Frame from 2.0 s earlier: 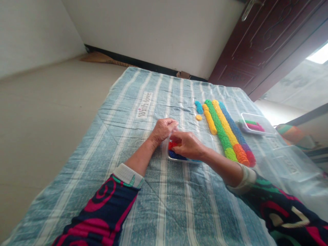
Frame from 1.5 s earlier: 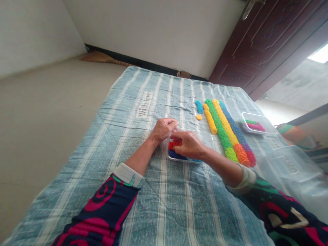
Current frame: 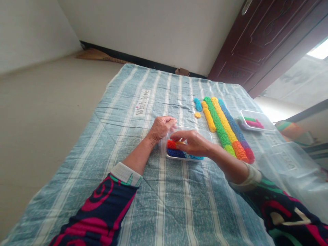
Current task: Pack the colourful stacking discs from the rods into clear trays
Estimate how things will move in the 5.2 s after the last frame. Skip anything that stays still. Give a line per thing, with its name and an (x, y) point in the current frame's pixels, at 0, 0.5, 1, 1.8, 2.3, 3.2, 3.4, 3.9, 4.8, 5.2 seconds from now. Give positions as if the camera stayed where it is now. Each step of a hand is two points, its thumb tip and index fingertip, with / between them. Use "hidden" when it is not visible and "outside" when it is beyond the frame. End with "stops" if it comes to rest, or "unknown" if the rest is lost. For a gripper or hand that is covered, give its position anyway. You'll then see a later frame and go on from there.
small stack of yellow discs: (197, 115) (197, 115) (197, 115) (195, 115) (194, 115) (184, 145) stops
right hand: (179, 145)/(170, 143) (178, 140)/(172, 138) (202, 114)/(199, 113) (194, 114)/(196, 118) (195, 117)/(195, 115) (190, 142)/(186, 147) (189, 145)/(184, 145) (189, 144)/(181, 143) (218, 122)/(212, 118) (214, 127)/(209, 124)

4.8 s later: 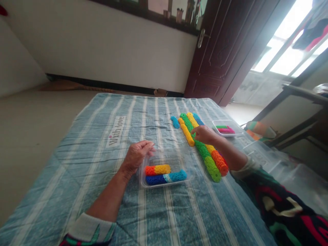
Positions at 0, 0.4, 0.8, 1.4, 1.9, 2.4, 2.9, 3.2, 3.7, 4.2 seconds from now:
small stack of yellow discs: (192, 143) (191, 143) (191, 143) (191, 141) (171, 169) stops
right hand: (196, 137)/(191, 134) (194, 143)/(190, 140) (193, 144)/(191, 142) (193, 143)/(191, 144) (175, 167)/(175, 172) (179, 164)/(171, 168) (177, 167)/(169, 169) (176, 165)/(166, 168) stops

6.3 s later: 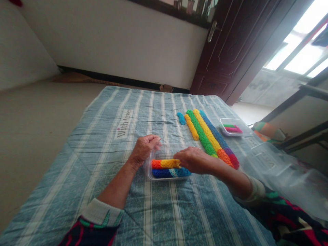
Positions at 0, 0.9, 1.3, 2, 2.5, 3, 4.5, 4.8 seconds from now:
small stack of light blue discs: (182, 121) (182, 121) (182, 121) (181, 121) (180, 122) (179, 123) (213, 193) (213, 192)
left hand: (161, 139)/(162, 142) (161, 139)/(162, 143) (161, 139)/(161, 143) (161, 139)/(161, 143) (161, 139)/(161, 143) (161, 139)/(162, 143) (180, 166)/(174, 167) (178, 166)/(176, 168)
right hand: (181, 162)/(180, 165) (184, 155)/(177, 153) (194, 123)/(190, 120) (184, 123)/(181, 120) (183, 121)/(181, 120) (181, 124)/(179, 122) (217, 192)/(212, 197) (218, 192)/(212, 197)

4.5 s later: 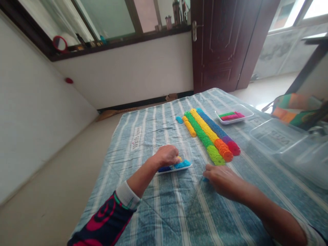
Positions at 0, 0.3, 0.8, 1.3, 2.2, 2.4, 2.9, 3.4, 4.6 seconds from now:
small stack of yellow discs: (180, 159) (179, 159) (180, 158) (178, 155) (160, 143) stops
small stack of light blue discs: (206, 179) (206, 178) (207, 178) (207, 179) (201, 182) (197, 180) (197, 182) (200, 182) (197, 184)
left hand: (178, 161)/(174, 163) (176, 162)/(176, 163) (178, 161)/(179, 160) (178, 158)/(177, 158) (161, 144)/(160, 143) (162, 144)/(161, 142) (189, 197)/(192, 186) (199, 184)/(202, 189) (200, 189)/(201, 193)
right hand: (214, 179)/(211, 184) (216, 179)/(211, 184) (215, 179)/(211, 184) (216, 180)/(211, 184) (212, 180)/(209, 185) (210, 179)/(207, 183) (208, 180)/(207, 184) (208, 182)/(205, 185) (203, 188)/(198, 184)

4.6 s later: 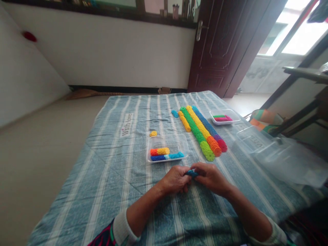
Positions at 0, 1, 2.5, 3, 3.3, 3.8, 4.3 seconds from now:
small stack of light blue discs: (191, 173) (191, 173) (182, 174) (181, 153) (171, 151) stops
left hand: (192, 179)/(192, 183) (194, 179)/(193, 182) (196, 177)/(193, 178) (197, 196)/(201, 177) (198, 193)/(202, 181) (198, 192)/(202, 181) (197, 190)/(201, 181)
right hand: (195, 178)/(190, 174) (194, 181)/(189, 174) (188, 180)/(185, 183) (186, 153)/(183, 155) (175, 147)/(172, 153) (174, 151)/(167, 153) (177, 150)/(165, 148)

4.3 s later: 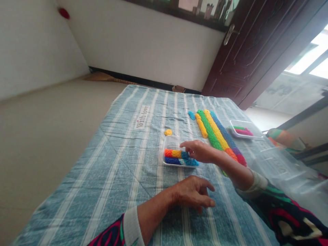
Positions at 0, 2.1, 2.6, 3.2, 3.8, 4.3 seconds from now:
small stack of light blue discs: (192, 115) (189, 115) (188, 115) (187, 123) (191, 127) (190, 156)
left hand: (218, 208)/(217, 196) (211, 197)/(214, 193) (210, 196)/(214, 192) (211, 202)/(214, 192) (212, 201)/(215, 190) (215, 201)/(217, 191)
right hand: (192, 154)/(179, 149) (192, 119)/(185, 112) (191, 118)/(185, 115) (190, 124)/(184, 123) (194, 131)/(184, 128) (199, 151)/(184, 153)

